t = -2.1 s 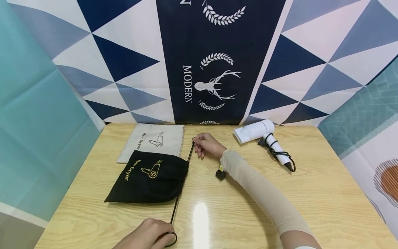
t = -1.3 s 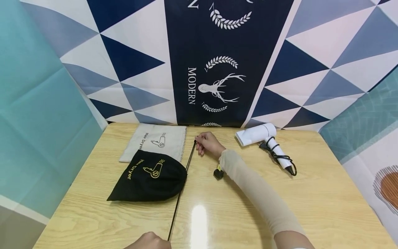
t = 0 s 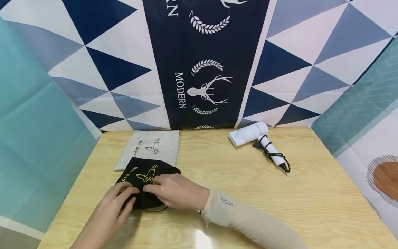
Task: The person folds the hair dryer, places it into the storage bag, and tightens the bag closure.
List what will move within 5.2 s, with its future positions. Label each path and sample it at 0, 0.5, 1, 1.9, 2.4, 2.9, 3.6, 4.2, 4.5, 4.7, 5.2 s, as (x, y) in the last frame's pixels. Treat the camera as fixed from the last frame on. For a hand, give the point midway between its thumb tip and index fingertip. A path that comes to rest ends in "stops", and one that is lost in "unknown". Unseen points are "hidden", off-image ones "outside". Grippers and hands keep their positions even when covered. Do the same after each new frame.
white folding hair dryer: (259, 138) (259, 138) (259, 138) (259, 138) (259, 138) (259, 138) (260, 137) (260, 137) (261, 136) (261, 134) (252, 133)
left hand: (143, 197) (162, 190) (179, 185) (224, 157) (244, 150) (247, 141) (249, 131) (250, 133) (253, 139) (253, 137) (243, 134)
right hand: (156, 191) (173, 195) (196, 188) (243, 159) (270, 145) (278, 145) (277, 151) (274, 151) (280, 148) (281, 146) (275, 144)

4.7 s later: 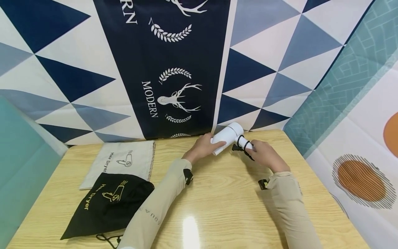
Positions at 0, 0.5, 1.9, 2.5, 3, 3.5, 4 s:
white folding hair dryer: (235, 139) (226, 139) (195, 157) (183, 163) (175, 165) (166, 162) (168, 168)
left hand: (227, 142) (217, 141) (191, 161) (177, 157) (175, 157) (166, 153) (171, 157)
right hand: (255, 150) (248, 149) (222, 159) (213, 163) (206, 162) (206, 161) (204, 169)

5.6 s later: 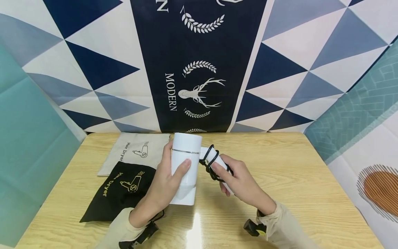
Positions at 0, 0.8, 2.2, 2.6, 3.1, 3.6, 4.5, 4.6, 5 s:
white folding hair dryer: (195, 167) (195, 168) (196, 171) (198, 174) (199, 176) (194, 173) (199, 180) (199, 179) (195, 173)
left hand: (191, 150) (192, 150) (193, 157) (196, 162) (195, 164) (191, 156) (196, 170) (196, 168) (194, 157)
right hand: (219, 169) (219, 169) (217, 170) (218, 171) (216, 172) (211, 174) (223, 173) (222, 172) (213, 169)

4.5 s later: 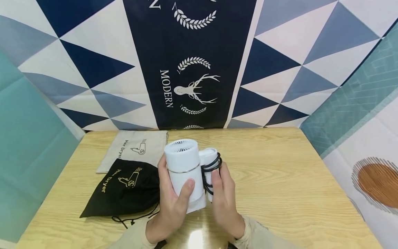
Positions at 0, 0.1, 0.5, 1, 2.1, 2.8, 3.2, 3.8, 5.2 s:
white folding hair dryer: (193, 174) (193, 172) (190, 167) (173, 156) (179, 158) (195, 172) (198, 176) (202, 178) (203, 185)
left hand: (189, 163) (190, 161) (188, 151) (169, 140) (179, 146) (185, 170) (178, 167) (170, 154) (168, 159)
right hand: (217, 166) (216, 165) (208, 163) (200, 166) (205, 161) (222, 172) (225, 175) (229, 176) (230, 182)

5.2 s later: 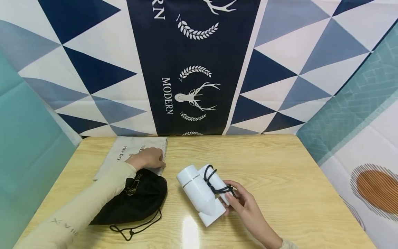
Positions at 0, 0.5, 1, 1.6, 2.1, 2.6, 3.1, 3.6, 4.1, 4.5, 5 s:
light gray drawstring bag: (133, 156) (134, 156) (139, 151) (141, 150) (141, 152) stops
white folding hair dryer: (204, 192) (207, 191) (210, 188) (206, 181) (197, 173) (190, 169) (179, 167) (171, 167) (167, 163) stops
left hand: (168, 165) (163, 161) (159, 150) (158, 149) (158, 151) (158, 153) (160, 156) (163, 157) (163, 157) (166, 157) (168, 159)
right hand: (231, 188) (233, 188) (236, 184) (230, 176) (222, 167) (214, 162) (199, 161) (190, 160) (187, 153) (183, 151) (175, 149)

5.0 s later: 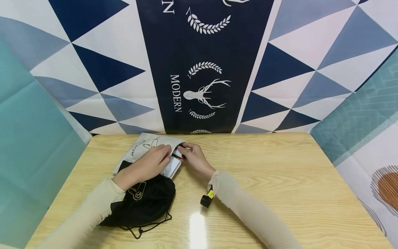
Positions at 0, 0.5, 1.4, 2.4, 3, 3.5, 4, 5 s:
light gray drawstring bag: (149, 154) (151, 151) (158, 151) (160, 151) (162, 150) (165, 152) (162, 153) hidden
white folding hair dryer: (174, 162) (173, 160) hidden hidden (187, 153) (187, 151) (181, 150) hidden
left hand: (176, 158) (178, 158) (187, 162) (190, 183) (186, 174) (179, 183) (170, 192) unknown
right hand: (184, 147) (183, 145) (177, 144) (197, 147) (202, 134) (209, 113) (210, 101) unknown

